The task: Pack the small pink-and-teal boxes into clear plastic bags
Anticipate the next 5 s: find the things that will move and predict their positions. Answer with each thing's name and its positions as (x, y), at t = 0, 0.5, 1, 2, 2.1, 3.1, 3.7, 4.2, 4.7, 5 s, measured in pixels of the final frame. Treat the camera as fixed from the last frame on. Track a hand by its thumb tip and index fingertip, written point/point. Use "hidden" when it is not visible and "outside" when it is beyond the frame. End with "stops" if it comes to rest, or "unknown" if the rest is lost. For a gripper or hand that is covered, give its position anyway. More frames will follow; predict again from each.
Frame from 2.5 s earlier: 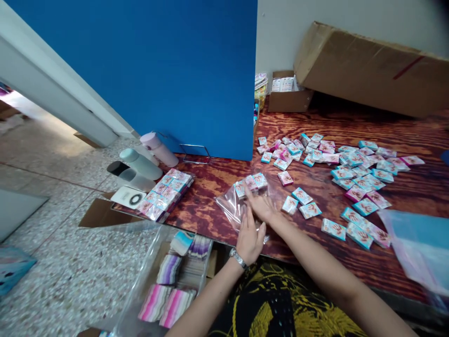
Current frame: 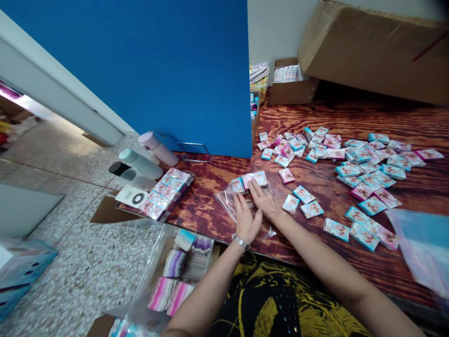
clear plastic bag: (247, 201) (247, 200) (247, 201) (247, 199) (248, 199) (246, 192) stops
left hand: (260, 210)/(240, 192) (260, 207)/(243, 189) (258, 204)/(241, 186) (251, 208)/(239, 189) (251, 206)/(237, 189) (254, 206)/(239, 188) stops
right hand: (260, 196)/(247, 183) (257, 195)/(243, 186) (254, 195)/(242, 184) (256, 193)/(246, 183) (256, 192)/(246, 183) (261, 212)/(255, 207) (318, 195)/(321, 182) (328, 157)/(333, 146) (348, 151)/(346, 143) (346, 154)/(338, 147)

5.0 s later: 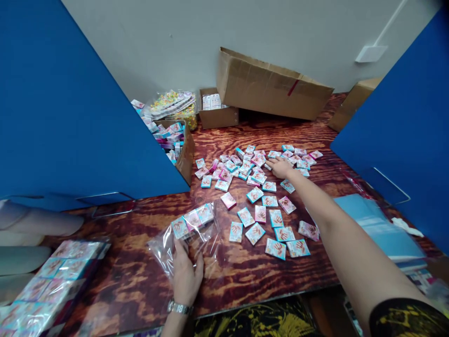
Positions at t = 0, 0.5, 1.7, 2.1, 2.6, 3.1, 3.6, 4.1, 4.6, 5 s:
clear plastic bag: (186, 240) (185, 240) (188, 242) (188, 242) (189, 242) (194, 245) (189, 251) (188, 263) (186, 257) (184, 261)
stack of pink-and-teal boxes: hidden (265, 185) (276, 199) (272, 200) (270, 201) (244, 276) (244, 279) (244, 282) (183, 296) (171, 277)
left hand: (200, 252)/(177, 236) (202, 252)/(177, 236) (202, 253)/(177, 239) (202, 253)/(177, 238) (202, 253)/(177, 239) (201, 253)/(176, 238) (200, 259)/(175, 242) (182, 291)/(183, 278) (167, 297)/(163, 269) (165, 300)/(172, 283)
right hand: (272, 169)/(265, 164) (268, 190)/(264, 178) (277, 204)/(270, 190) (273, 206)/(267, 190) (270, 205)/(261, 193) (251, 281)/(236, 260) (261, 283)/(249, 270) (263, 284)/(250, 276) (211, 291)/(180, 289) (193, 275)/(167, 272)

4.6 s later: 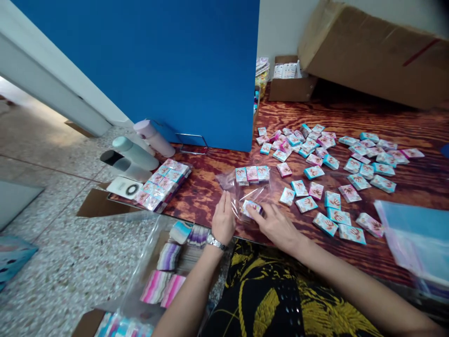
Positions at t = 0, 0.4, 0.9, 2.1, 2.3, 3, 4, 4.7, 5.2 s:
clear plastic bag: (247, 192) (247, 192) (247, 194) (254, 193) (248, 188) (258, 186) (255, 187) stops
stack of pink-and-teal boxes: (251, 209) (240, 196) (232, 194) (237, 186) (235, 181) stops
stack of pink-and-teal boxes: hidden hidden hidden hidden hidden (316, 186) (343, 187) (345, 184) (339, 186)
left hand: (229, 211)/(230, 192) (233, 209)/(237, 202) (242, 212)/(246, 205) (247, 221)/(253, 213) (246, 220)/(251, 211) (280, 230)/(290, 222) (279, 230)/(285, 221) stops
right hand: (264, 219)/(245, 207) (250, 205)/(234, 194) (248, 202)/(233, 190) (243, 201)/(239, 197) (242, 199)/(239, 194) (323, 196)/(304, 183) (338, 193)/(335, 181) (355, 197)/(334, 183) (339, 193)/(330, 180)

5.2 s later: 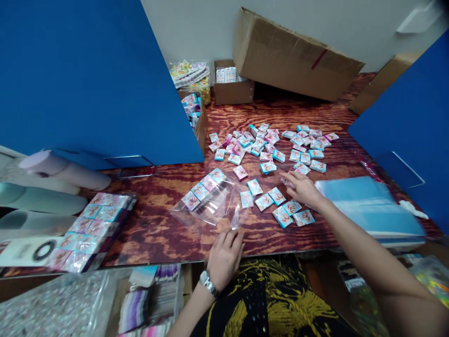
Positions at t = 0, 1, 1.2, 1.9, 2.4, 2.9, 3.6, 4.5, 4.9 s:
stack of pink-and-teal boxes: (287, 180) (266, 155) (270, 146) (277, 176) (266, 184) (277, 171) (253, 188) (262, 228) (262, 228)
left hand: (242, 244)/(244, 233) (237, 238)/(241, 227) (240, 236)/(243, 226) (243, 239)/(246, 229) (242, 243)/(246, 232) (242, 246)/(245, 235) (244, 246)/(247, 234) (251, 245)/(251, 227) (255, 245)/(254, 225)
right hand: (288, 186)/(280, 176) (263, 158)/(262, 152) (266, 148)/(273, 140) (279, 184)/(271, 173) (271, 190)/(257, 179) (274, 178)/(272, 166) (252, 193)/(248, 181) (270, 240)/(257, 217) (271, 236)/(262, 225)

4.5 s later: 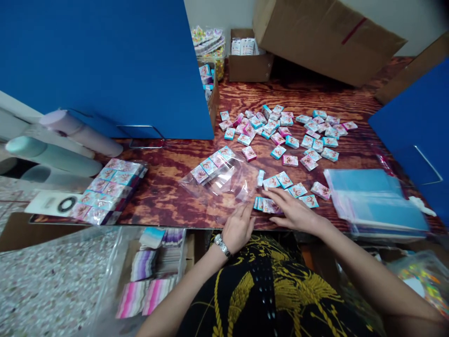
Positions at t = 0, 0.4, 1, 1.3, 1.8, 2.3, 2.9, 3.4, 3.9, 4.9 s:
stack of pink-and-teal boxes: (265, 204) (265, 205) (264, 204) (263, 207) (226, 201) (204, 194) (200, 193) (203, 192) stops
left hand: (254, 218)/(255, 202) (257, 219)/(258, 202) (253, 220)/(258, 204) (227, 217)/(223, 216) (213, 215)/(207, 194) (211, 216)/(203, 195) (210, 218)/(203, 196) (213, 220)/(207, 198) stops
right hand: (272, 216)/(262, 194) (273, 213)/(266, 202) (270, 214)/(262, 202) (272, 215)/(267, 204) (239, 207)/(223, 200) (217, 198)/(202, 191) (212, 195)/(197, 190) (215, 197)/(201, 186) (215, 202)/(205, 185) (219, 197)/(208, 191)

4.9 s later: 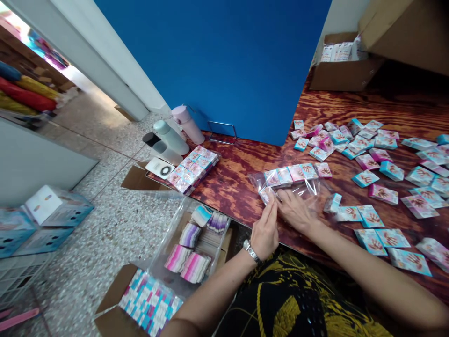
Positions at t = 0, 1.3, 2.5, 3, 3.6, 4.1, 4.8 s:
stack of pink-and-teal boxes: (267, 195) (266, 190) (263, 186) (262, 185) (259, 181) (258, 179) (257, 177)
left hand: (273, 225)/(277, 201) (276, 220)/(258, 202) (269, 216)/(271, 218) (271, 218)/(273, 220) (270, 217)/(272, 219) (268, 215)/(271, 217) (268, 205)/(267, 214)
right hand: (280, 202)/(269, 193) (275, 197)/(266, 184) (272, 191)/(265, 180) (269, 191)/(262, 180) (269, 187)/(262, 182) (268, 189)/(262, 179) (265, 185)/(261, 176)

